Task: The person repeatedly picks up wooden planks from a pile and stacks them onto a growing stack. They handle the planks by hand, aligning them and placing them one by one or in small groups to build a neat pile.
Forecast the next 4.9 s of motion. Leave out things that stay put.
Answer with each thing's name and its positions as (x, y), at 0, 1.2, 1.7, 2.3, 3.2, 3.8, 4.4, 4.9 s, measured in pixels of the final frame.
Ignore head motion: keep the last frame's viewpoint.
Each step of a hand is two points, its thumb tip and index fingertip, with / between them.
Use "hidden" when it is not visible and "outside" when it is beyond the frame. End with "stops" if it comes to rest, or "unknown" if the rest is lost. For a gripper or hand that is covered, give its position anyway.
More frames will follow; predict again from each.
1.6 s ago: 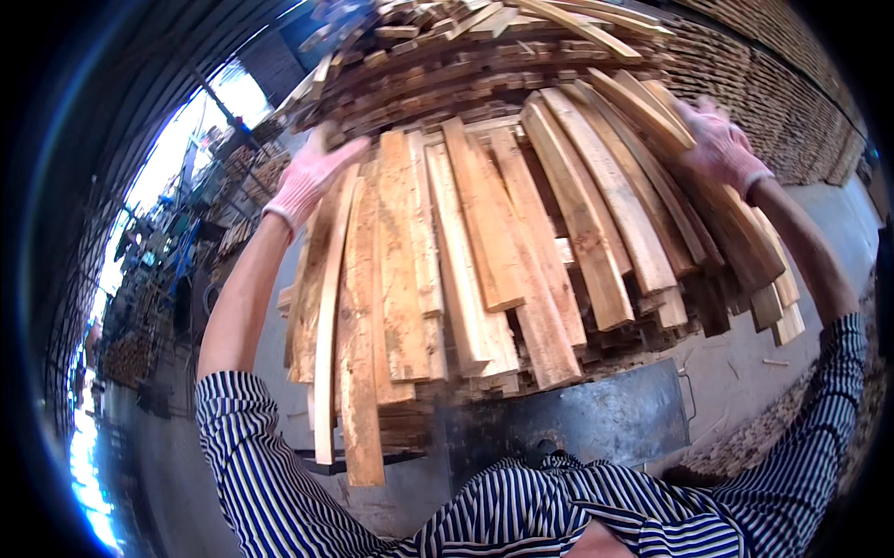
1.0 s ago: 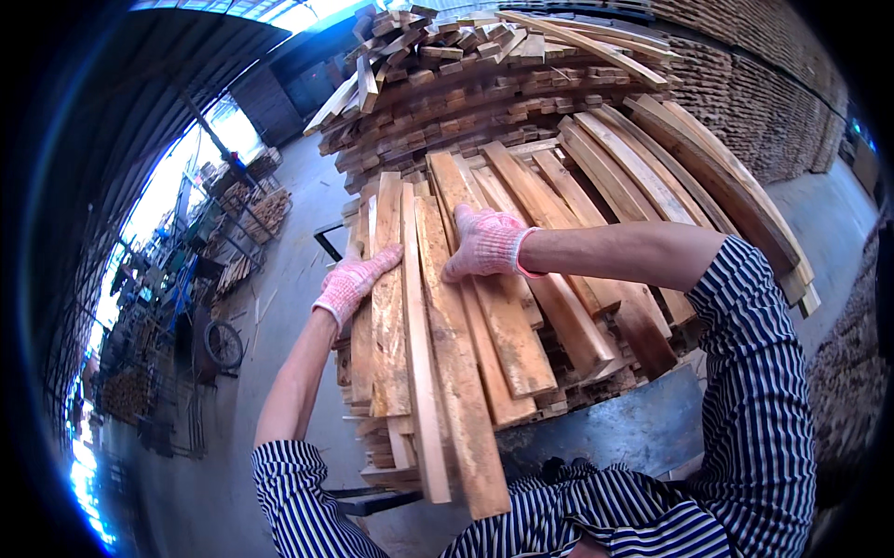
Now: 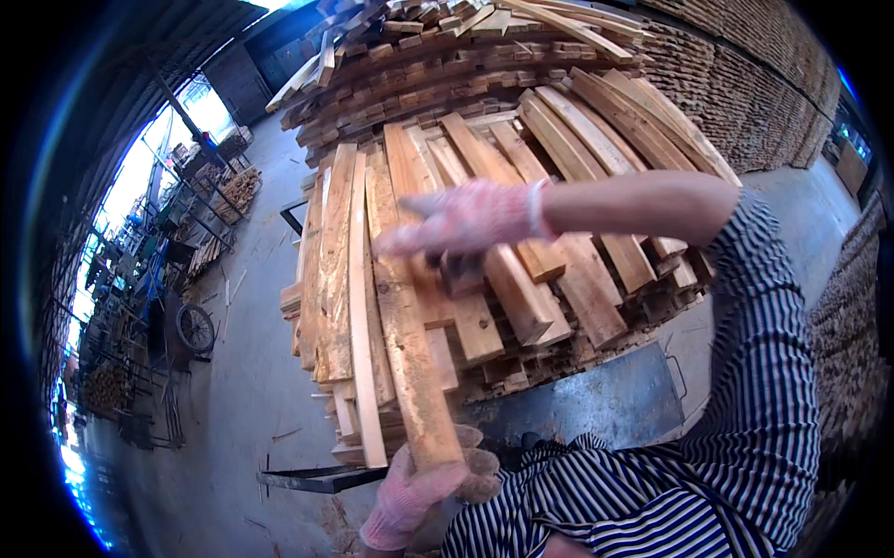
long mottled plank: (402, 314) (374, 303) (374, 303) (374, 303) (374, 303) (445, 293) (443, 293) (459, 289)
thin pale wooden strip: (362, 307) (362, 307) (362, 307) (362, 307) (362, 307) (362, 307) (362, 307) (422, 265)
orange wooden plank: (415, 223) (415, 223) (415, 223) (415, 223) (419, 217) (517, 170) stops
short pale plank: hidden (466, 179) (438, 204) (438, 204) (451, 218) (479, 187) (504, 161) (504, 161)
yellowish knotted plank: hidden (490, 229) (467, 253) (467, 253) (491, 265) (572, 175) stops
pinkish wooden plank: hidden (426, 284) (426, 284) (426, 284) (449, 284) (512, 222) (512, 222) hidden
left hand: (457, 468)/(466, 433) (591, 289)/(575, 232) (574, 352)/(563, 314) (679, 220)/(666, 200) (510, 343)/(493, 318) (596, 342)/(566, 298) (398, 369)/(458, 345) (445, 326)/(512, 316)
right hand: (384, 248)/(419, 212) (480, 177)/(518, 168) (524, 224)/(522, 241) (639, 123)/(648, 94) (423, 204)/(436, 197) (426, 180)/(440, 143) (438, 304)/(461, 289) (421, 238)/(436, 245)

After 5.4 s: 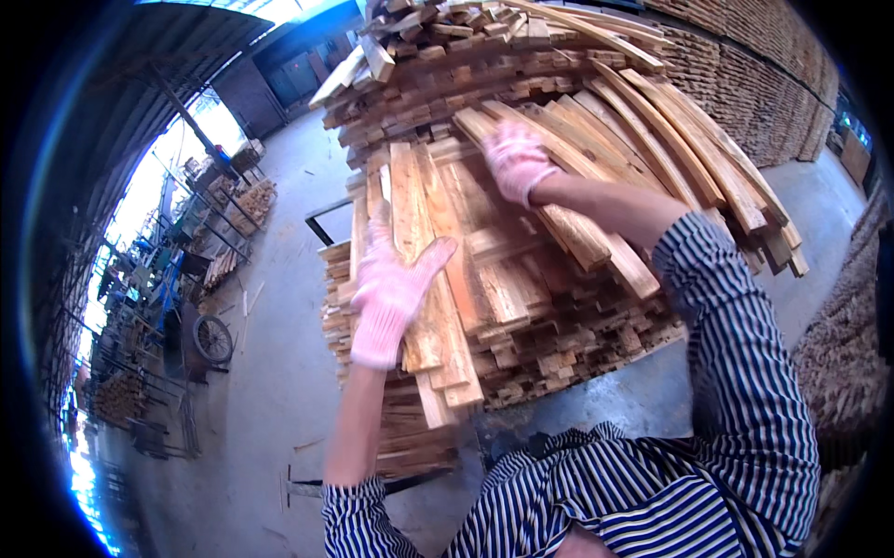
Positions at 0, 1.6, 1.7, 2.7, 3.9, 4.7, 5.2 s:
long mottled plank: (576, 188) (536, 189) (536, 189) (536, 189) (536, 189) hidden hidden
wide plank with dark streak: hidden (394, 264) (394, 264) (393, 254) (356, 243) stops
light yellow plank: hidden hidden hidden hidden hidden (467, 237) (402, 218)
left hand: (447, 247)/(380, 206) (367, 238)/(356, 234) (365, 241)/(352, 236) (349, 219)/(361, 230) (347, 225)/(355, 224) stops
right hand: (501, 159)/(496, 131) (412, 186)/(420, 167) (413, 188)/(420, 174) (382, 200)/(395, 191) (390, 188)/(398, 182) (464, 208)/(466, 182) (390, 191)/(403, 181)

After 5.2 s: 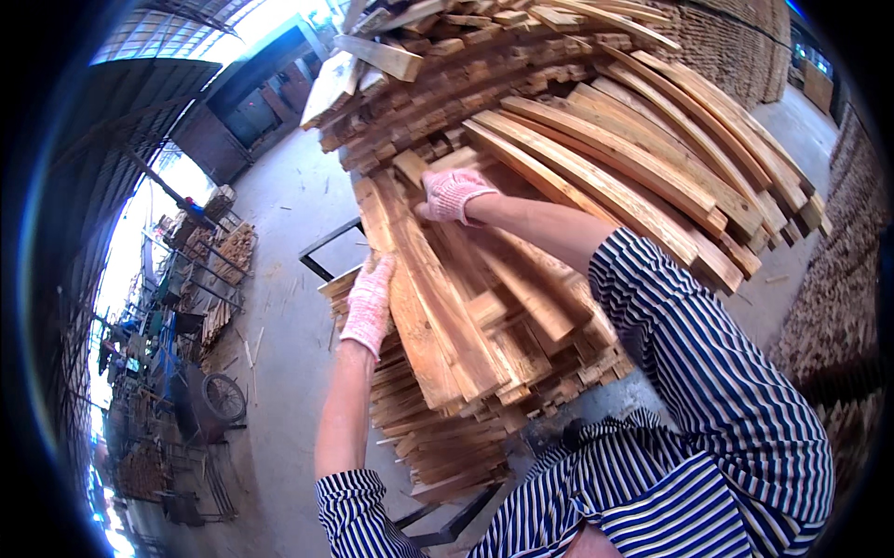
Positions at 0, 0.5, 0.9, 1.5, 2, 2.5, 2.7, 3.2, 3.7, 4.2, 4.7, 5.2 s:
light yellow plank: (489, 244) (462, 266) stops
yellow-brown plank: hidden (564, 187) (558, 211) (475, 261) (485, 252) (493, 254) stops
narrow golden plank: hidden hidden hidden (598, 185) (590, 174) (590, 174) (581, 212) (517, 251) stops
smooth tan plank: hidden hidden hidden hidden hidden hidden (611, 155) (611, 155) (558, 189) (498, 242) stops
long pinkish plank: hidden hidden hidden hidden hidden hidden hidden hidden hidden (639, 203) (639, 202) (637, 230)
left hand: (392, 256)/(386, 246) (386, 256)/(386, 248) (380, 258)/(380, 250) (379, 253)/(380, 247) (379, 244)/(382, 242) (366, 250)/(372, 247) stops
right hand: (431, 208)/(439, 194) (532, 172)/(530, 154) (493, 181)/(507, 169) (540, 170)/(544, 150) (438, 199)/(448, 196) (496, 186)/(501, 165) (534, 190)/(533, 172) (526, 167)/(531, 161) (527, 172)/(521, 164) (470, 213)/(483, 225) (554, 166)/(543, 152) (568, 187)/(553, 161)

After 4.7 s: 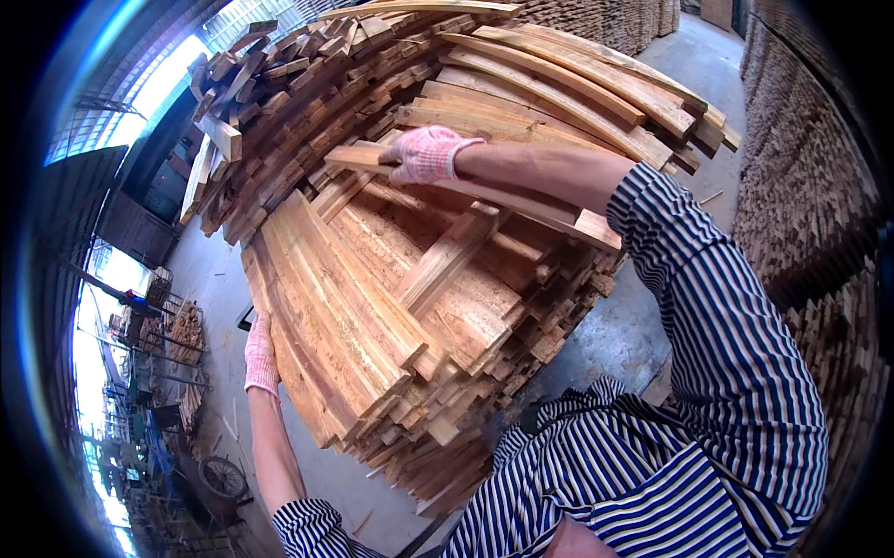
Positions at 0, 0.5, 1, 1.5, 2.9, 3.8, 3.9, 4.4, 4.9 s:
long pinkish plank: (489, 188) (488, 221) (410, 302) (402, 304) (402, 304) (402, 304) (402, 304) hidden hidden
orange-tan plank: (454, 184) (449, 201) (375, 270) (396, 256) stops
pale plank with dark knots: (511, 137) (511, 137) (511, 137) (477, 170) (421, 242) stops
light wooden plank: hidden hidden hidden hidden (468, 192) (426, 255) (453, 229) (421, 245) (431, 228)
brown knotted plank: hidden hidden hidden hidden (525, 135) (525, 135) (525, 135) (525, 135) (556, 142)
left hand: (260, 314)/(268, 312) (264, 314)/(273, 310) (264, 314)/(273, 309) (261, 320)/(267, 314) (264, 320)/(268, 321) (254, 329)/(237, 328) (327, 265)/(278, 239) (490, 394)/(424, 314) (392, 310)/(345, 266)
right hand: (397, 182)/(387, 170) (416, 197)/(398, 175) (354, 217)/(364, 204) (437, 161)/(427, 141) (395, 166)/(401, 164) (367, 219)/(380, 209) (396, 188)/(411, 179) (372, 210)/(382, 200) (476, 116)/(491, 117)

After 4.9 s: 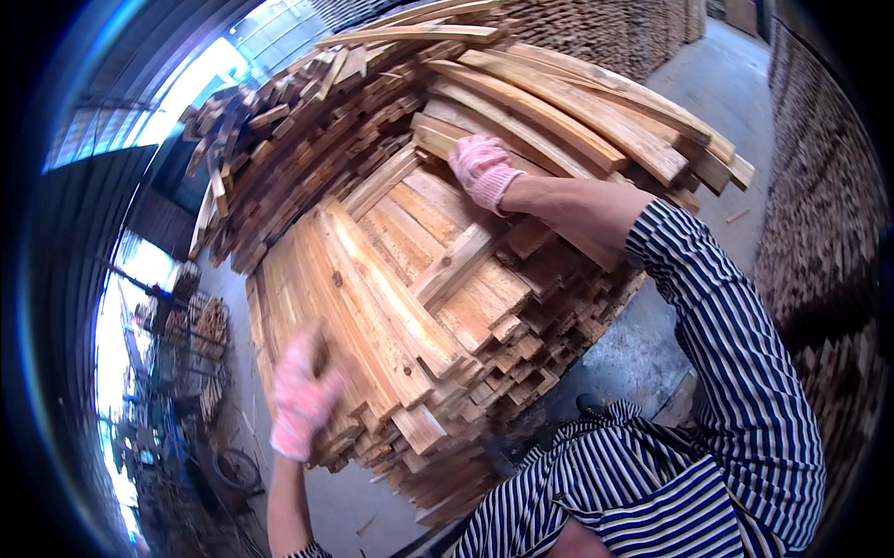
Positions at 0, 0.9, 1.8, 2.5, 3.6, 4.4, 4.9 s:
brown knotted plank: (524, 193) (379, 288) (372, 255) (372, 255) hidden hidden hidden
rough bark-faced plank: hidden hidden (515, 152) (328, 328) (336, 312) (372, 254) (388, 289)
reddish wooden plank: hidden hidden hidden hidden (383, 298) (441, 283) (418, 221)
left hand: (352, 367)/(315, 323) (269, 351)/(261, 359) (479, 138)/(484, 147) (279, 272)/(317, 266) (298, 270)/(322, 264) (314, 233)/(338, 233) (328, 250)/(347, 243)
right hand: (452, 160)/(470, 158) (332, 249)/(351, 220) (509, 97)/(517, 94) (400, 251)/(402, 248) (301, 282)/(315, 249) (341, 274)/(347, 241) (395, 216)/(399, 210)

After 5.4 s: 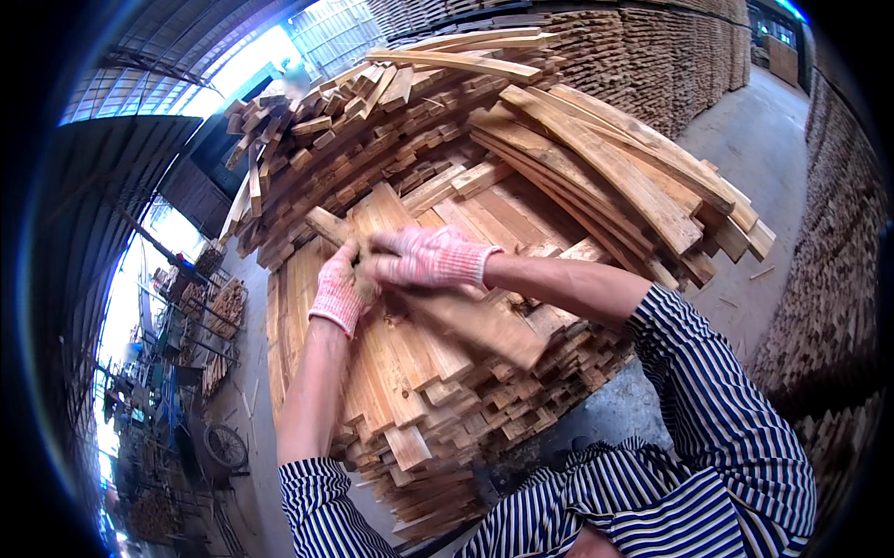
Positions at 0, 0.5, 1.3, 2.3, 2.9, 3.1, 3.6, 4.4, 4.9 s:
rough bark-faced plank: (426, 290) (488, 249) (478, 241) (478, 241) (478, 241) (478, 241) hidden hidden hidden
bunch of narrow planks: (566, 195) (566, 195) (596, 179) (420, 279) (388, 327) (388, 330) (381, 348) (383, 335) (388, 339)
smooth peach plank: hidden hidden (620, 160) (527, 220) (541, 200) (529, 226) (468, 256) stops
yellow wooden plank: hidden hidden hidden hidden hidden (550, 209) (543, 218) (490, 246) (490, 246)
slim tan plank: hidden hidden hidden hidden hidden hidden hidden (576, 201) (503, 251)
left hand: (352, 238)/(372, 239) (434, 236)/(417, 218) (560, 136)/(575, 146) (371, 255)/(427, 259) (328, 285)/(379, 280) (325, 293)/(369, 288) (316, 300)/(356, 292) (315, 303)/(348, 294) (316, 299)/(348, 289)
right hand: (372, 273)/(374, 237) (450, 226)/(447, 214) (574, 137)/(575, 124) (488, 201)/(480, 191) (511, 194)/(509, 170) (475, 213)/(484, 201) (516, 215)/(515, 191) (551, 184)/(556, 179) (465, 199)/(467, 195)

